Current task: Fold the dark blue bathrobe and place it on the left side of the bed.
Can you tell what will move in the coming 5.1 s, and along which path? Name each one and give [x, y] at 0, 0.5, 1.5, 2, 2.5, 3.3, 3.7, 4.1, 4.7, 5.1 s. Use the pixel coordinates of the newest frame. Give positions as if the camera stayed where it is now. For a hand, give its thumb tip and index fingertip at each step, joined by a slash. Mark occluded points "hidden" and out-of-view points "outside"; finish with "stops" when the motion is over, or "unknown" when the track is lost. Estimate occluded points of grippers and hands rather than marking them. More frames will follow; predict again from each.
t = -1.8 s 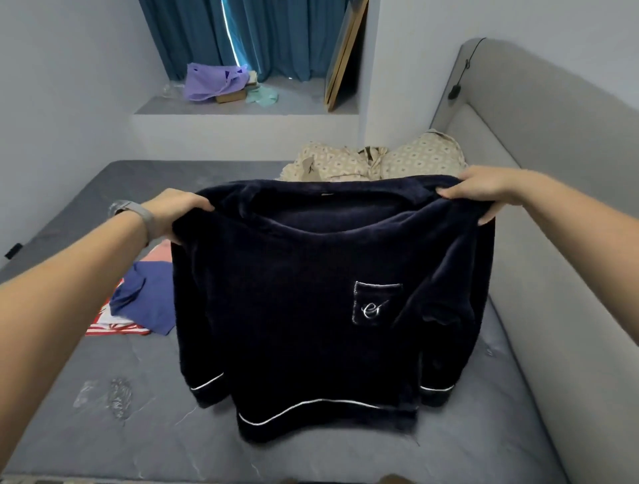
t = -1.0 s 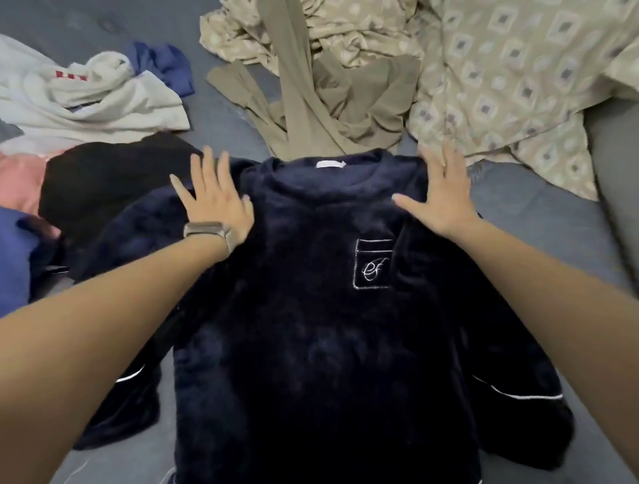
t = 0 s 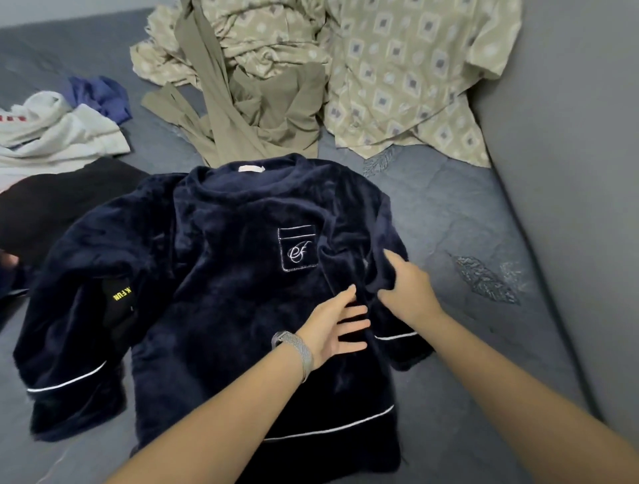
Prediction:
dark blue fleece bathrobe top: [260, 304] [254, 315] [250, 320] [254, 322] [261, 310] [254, 312] [260, 314] [254, 310] [247, 305] [217, 325]
left hand: [359, 288]/[362, 296] [260, 366]/[271, 368] [275, 428]/[279, 414] [317, 427]/[312, 380] [294, 363]/[277, 351] [320, 432]/[298, 373] [312, 414]/[303, 369] [65, 355]/[45, 356] [43, 330]/[42, 330] [202, 369]/[197, 335]
right hand: [380, 291]/[380, 250] [267, 421]/[254, 387] [350, 294]/[365, 286] [322, 320]/[336, 308] [325, 204]/[304, 190] [284, 276]/[282, 224] [297, 279]/[294, 241] [267, 326]/[267, 300] [275, 344]/[268, 296] [230, 284]/[236, 304]

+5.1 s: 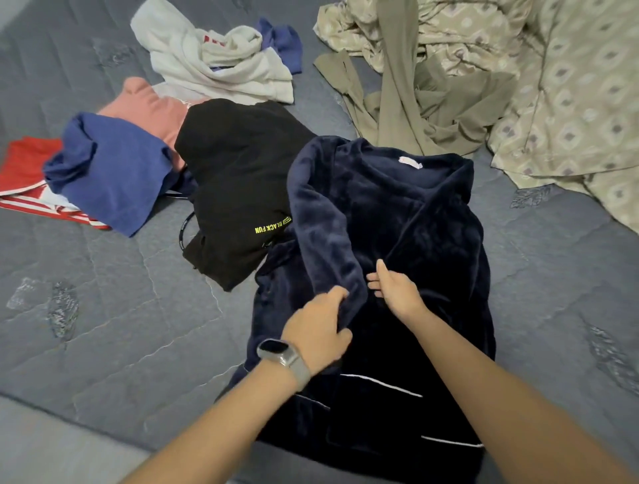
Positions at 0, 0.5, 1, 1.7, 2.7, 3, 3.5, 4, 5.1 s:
left hand: [349, 328]/[347, 295] [345, 375]/[347, 385] [334, 235]/[338, 249] [317, 226]/[333, 241] [298, 244]/[272, 235] [365, 408]/[374, 369] [312, 297]/[298, 309] [323, 187]/[338, 199] [449, 431]/[415, 365]
right hand: [375, 260]/[364, 279] [360, 342]/[373, 320] [359, 370]/[362, 356] [339, 363]/[367, 352] [374, 393]/[364, 399] [351, 421]/[369, 373] [350, 409]/[362, 378] [342, 375]/[359, 346] [442, 383]/[471, 367]

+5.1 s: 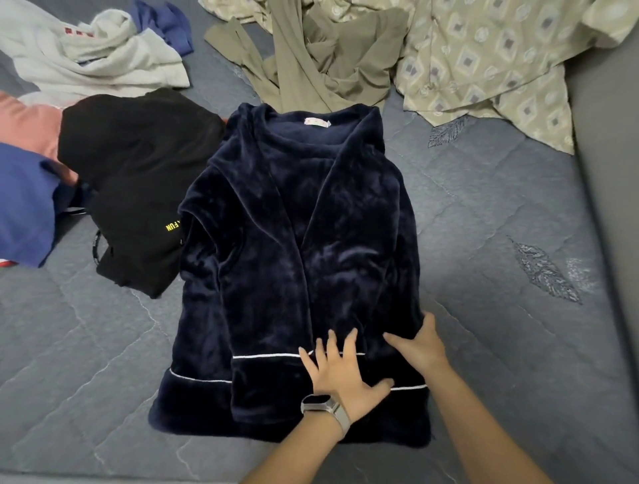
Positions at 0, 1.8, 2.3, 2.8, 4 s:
dark blue fleece bathrobe top: [300, 269] [232, 262] [234, 256] [229, 263] [199, 378]
left hand: [389, 378]/[353, 324] [192, 379]/[179, 378] [199, 224]/[163, 216] [206, 216]/[202, 213] [199, 378]/[189, 327]
right hand: [382, 334]/[410, 312] [206, 194]/[202, 171] [243, 140]/[299, 135] [245, 154]/[261, 141] [225, 402]/[219, 359]

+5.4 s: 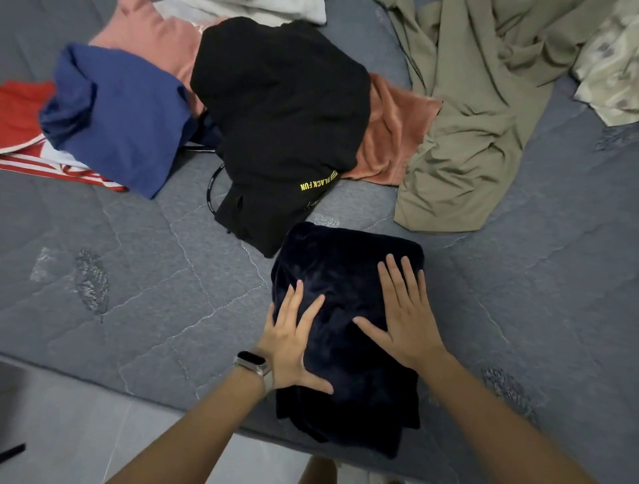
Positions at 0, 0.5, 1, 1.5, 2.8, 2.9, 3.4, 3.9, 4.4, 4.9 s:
dark blue fleece bathrobe top: [347, 329] [349, 338] [326, 472] hidden outside outside outside outside outside outside
left hand: [340, 387]/[316, 287] [326, 310]/[303, 313] [236, 479]/[253, 412] unknown
right hand: [354, 313]/[383, 263] [382, 322]/[390, 308] [401, 450]/[379, 362] unknown

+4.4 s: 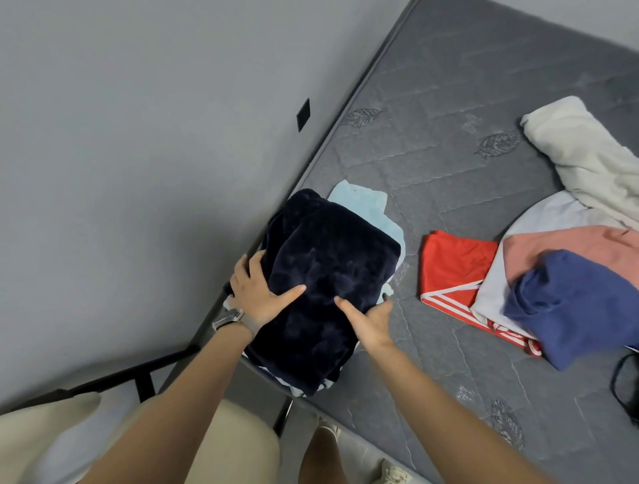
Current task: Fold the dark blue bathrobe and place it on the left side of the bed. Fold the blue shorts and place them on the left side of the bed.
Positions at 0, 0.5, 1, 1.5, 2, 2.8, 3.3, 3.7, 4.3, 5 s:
dark blue fleece bathrobe top: [319, 284] [317, 281] [310, 278] [304, 277] stops
blue shorts: [574, 307] [574, 307] [574, 307] [574, 307] [574, 307] [561, 306] [576, 365] outside outside outside
left hand: [306, 285]/[264, 250] [336, 310]/[302, 260] [330, 303]/[301, 263] [332, 295]/[306, 254] [470, 351]/[465, 323] [521, 352]/[509, 332] [539, 370]/[520, 360] outside outside outside
right hand: [334, 296]/[375, 292] [315, 290]/[323, 239] [312, 283]/[320, 242] [349, 277]/[355, 245] [561, 410]/[571, 391] [590, 314]/[607, 284] [612, 368]/[593, 371] outside outside outside

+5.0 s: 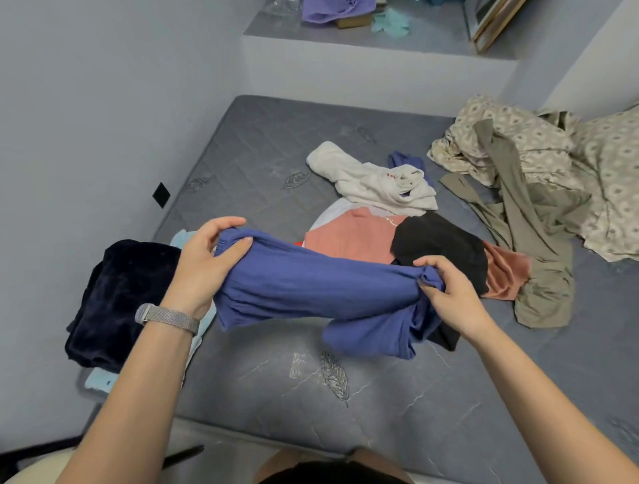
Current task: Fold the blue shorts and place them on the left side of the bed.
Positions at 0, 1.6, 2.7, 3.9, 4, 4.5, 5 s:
blue shorts: [324, 289] [396, 48] [321, 340] [315, 317] [315, 317] [321, 347] [313, 346]
left hand: [252, 239]/[247, 221] outside [316, 417]/[320, 420] [291, 343]/[278, 356] [300, 354]/[286, 366] [305, 406]/[305, 410] [280, 370]/[284, 368]
right hand: [421, 281]/[411, 267] outside [339, 378]/[345, 377] [333, 307]/[351, 303] [340, 337]/[362, 333] [353, 385]/[353, 385] [346, 355]/[344, 355]

